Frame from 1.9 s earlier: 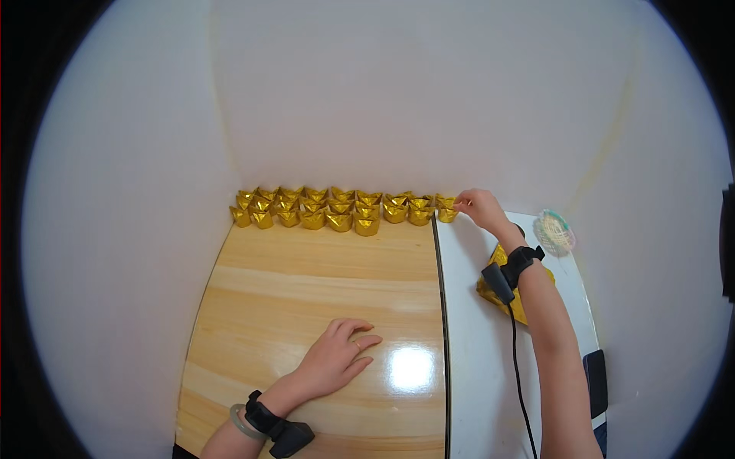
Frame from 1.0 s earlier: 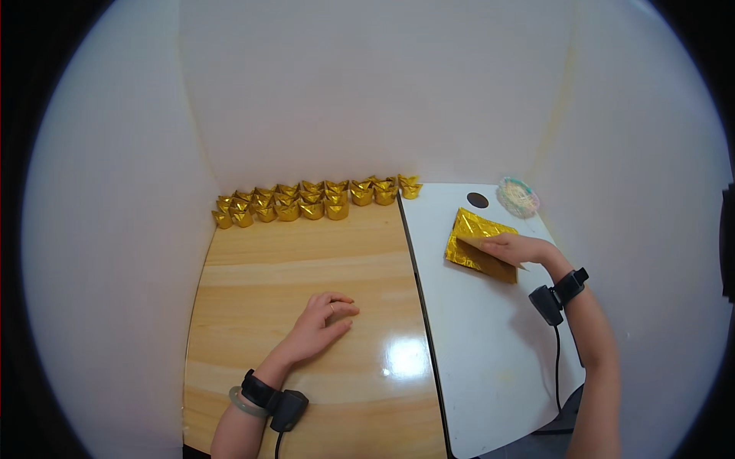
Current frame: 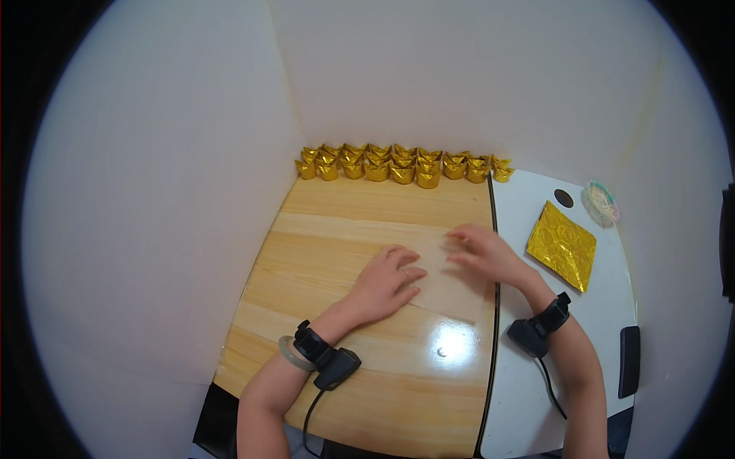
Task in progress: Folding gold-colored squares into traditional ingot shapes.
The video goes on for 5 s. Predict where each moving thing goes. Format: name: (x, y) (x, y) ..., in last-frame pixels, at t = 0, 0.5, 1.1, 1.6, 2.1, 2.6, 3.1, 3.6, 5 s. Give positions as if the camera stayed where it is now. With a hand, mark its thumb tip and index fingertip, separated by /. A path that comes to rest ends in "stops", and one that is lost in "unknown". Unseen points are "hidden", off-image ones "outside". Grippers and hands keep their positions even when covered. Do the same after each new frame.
gold foil paper square: (443, 279) (433, 263) (438, 254) (439, 246) (437, 251) (437, 251) (438, 246) (440, 245) (435, 255)
left hand: (417, 297)/(427, 279) (416, 302)/(416, 262) (420, 296)/(413, 253) (408, 264)/(411, 250) (385, 219)/(389, 211) (373, 203)/(377, 197) (421, 282)/(424, 248) (415, 253)/(411, 228) (414, 244)/(415, 238)
right hand: (450, 259)/(451, 234) (456, 303)/(445, 258) (456, 291)/(451, 248) (470, 279)/(457, 255) (404, 322)/(401, 316) (393, 343)/(384, 336) (454, 290)/(453, 249) (472, 251)/(474, 225) (465, 247)/(463, 230)

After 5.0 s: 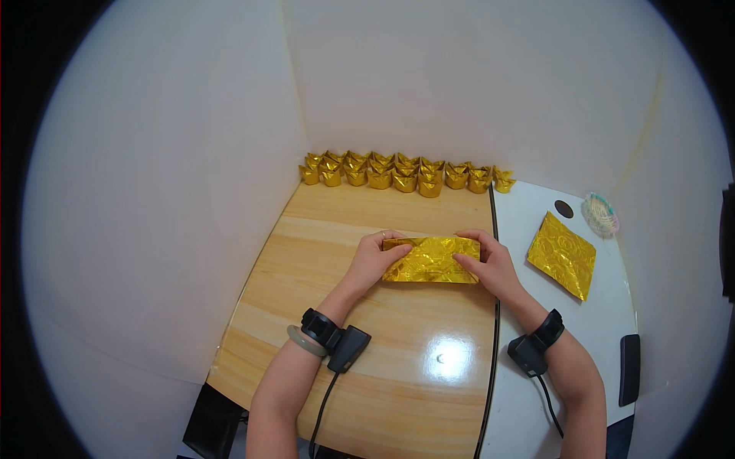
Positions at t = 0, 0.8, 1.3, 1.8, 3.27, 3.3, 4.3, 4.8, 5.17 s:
gold foil paper square: (432, 259) (442, 272) (442, 276) (438, 279) (435, 271) (435, 274) (430, 276) (437, 274) (430, 275)
left hand: (411, 248)/(412, 242) (413, 276)/(415, 256) (416, 291)/(420, 274) (413, 295)/(426, 277) (412, 275)/(411, 268) (411, 277)/(411, 271) (415, 290)/(428, 262) stops
right hand: (461, 252)/(460, 236) (462, 269)/(462, 241) (488, 262)/(469, 254) (468, 271)/(469, 263) (467, 269)/(464, 265) (469, 269)/(464, 266) (453, 330)/(450, 261) (457, 284)/(464, 239) (449, 291)/(450, 273)

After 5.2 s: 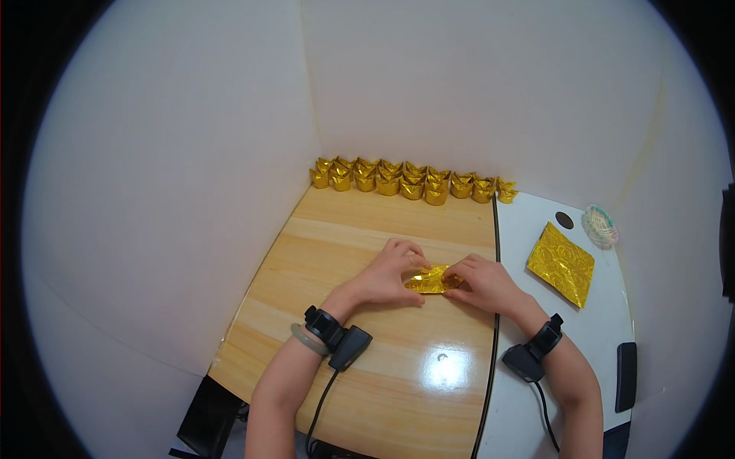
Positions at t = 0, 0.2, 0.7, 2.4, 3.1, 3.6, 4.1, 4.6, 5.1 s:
gold foil paper square: (432, 279) (434, 276) (436, 277) (434, 274) (436, 258) (449, 285) (439, 289) (438, 288) (439, 280)
left hand: (419, 296)/(428, 270) (418, 288)/(421, 275) (422, 269)/(419, 261) (424, 275)/(425, 264) (419, 260)/(418, 250) (416, 305)/(428, 294) (416, 304)/(430, 282) (418, 310)/(430, 283) (428, 296)/(427, 278)
right hand: (450, 296)/(451, 278) (452, 288)/(450, 274) (453, 273)/(449, 264) (453, 278)/(450, 262) (461, 271)/(456, 254) (478, 269)/(464, 267) (458, 286)/(457, 278) (457, 303)/(454, 289) (457, 287)/(453, 275)

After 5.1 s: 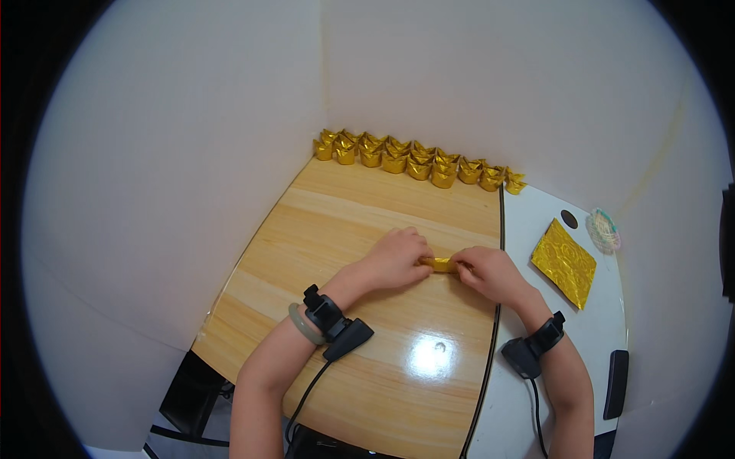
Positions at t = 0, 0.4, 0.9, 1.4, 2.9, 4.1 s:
left hand: (429, 282)/(429, 263) (429, 257)/(426, 251) (427, 266)/(423, 259) (429, 267)/(431, 259) (435, 265)/(436, 257) (435, 272)/(437, 268)
right hand: (460, 274)/(457, 262) (460, 259)/(455, 249) (461, 260)/(454, 247) (456, 269)/(450, 253) (454, 265)/(457, 263) (458, 277)/(455, 267)

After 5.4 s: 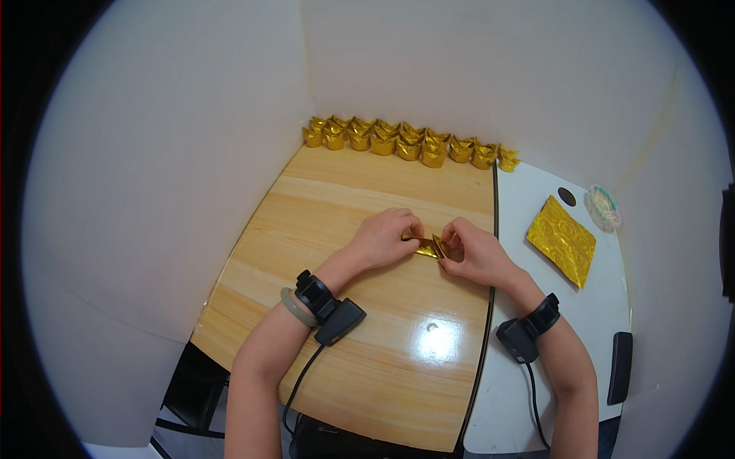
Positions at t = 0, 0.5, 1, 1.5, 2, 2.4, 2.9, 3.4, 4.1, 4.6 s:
gold foil paper square: (430, 247) (431, 248) (437, 251) (436, 249) (439, 231) (432, 262) (430, 260) (427, 255) (432, 237) (431, 237)
left hand: (417, 247)/(417, 233) (420, 239)/(420, 235) (427, 253)/(421, 246) (435, 251)/(433, 233) (414, 228)/(421, 221) (417, 256)/(423, 251) (417, 256)/(422, 248) (423, 250)/(420, 238) (425, 225)/(429, 223) (429, 243)/(430, 234)
right hand: (445, 263)/(448, 238) (443, 257)/(446, 244) (444, 253)/(448, 241) (444, 238)/(449, 222) (455, 238)/(448, 226) (455, 262)/(441, 253) (437, 266)/(439, 255) (435, 256)/(442, 241) (445, 234)/(449, 226) (444, 241)/(444, 226)

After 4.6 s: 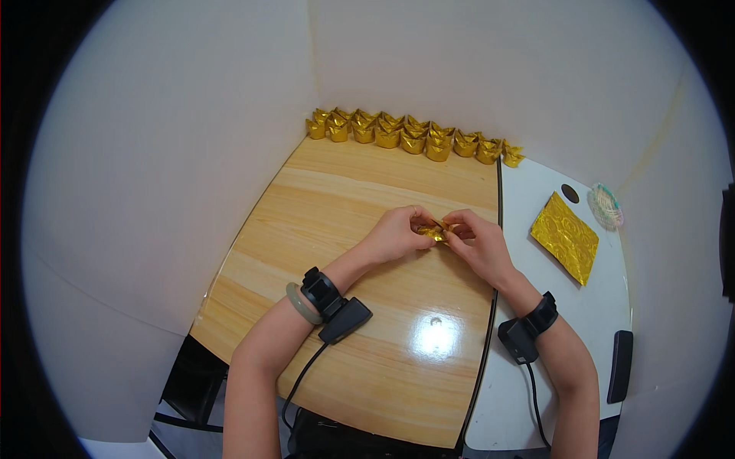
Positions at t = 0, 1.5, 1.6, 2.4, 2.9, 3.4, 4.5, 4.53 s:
gold foil paper square: (436, 232) (447, 226) (447, 226) (449, 225) (452, 219) (464, 236) (444, 254) (445, 254)
left hand: (435, 238)/(436, 229) (435, 225)/(434, 222) (434, 223)/(435, 217) (433, 219)/(442, 210) (431, 214)/(435, 206) (441, 244)/(446, 214) (432, 259)/(437, 252) (432, 259)/(437, 252)
right hand: (450, 237)/(450, 221) (464, 214)/(446, 212) (463, 216)/(444, 214) (461, 218)/(446, 222) (468, 213)/(452, 211) (468, 220)/(455, 211) (472, 260)/(463, 248) (471, 260)/(463, 248)

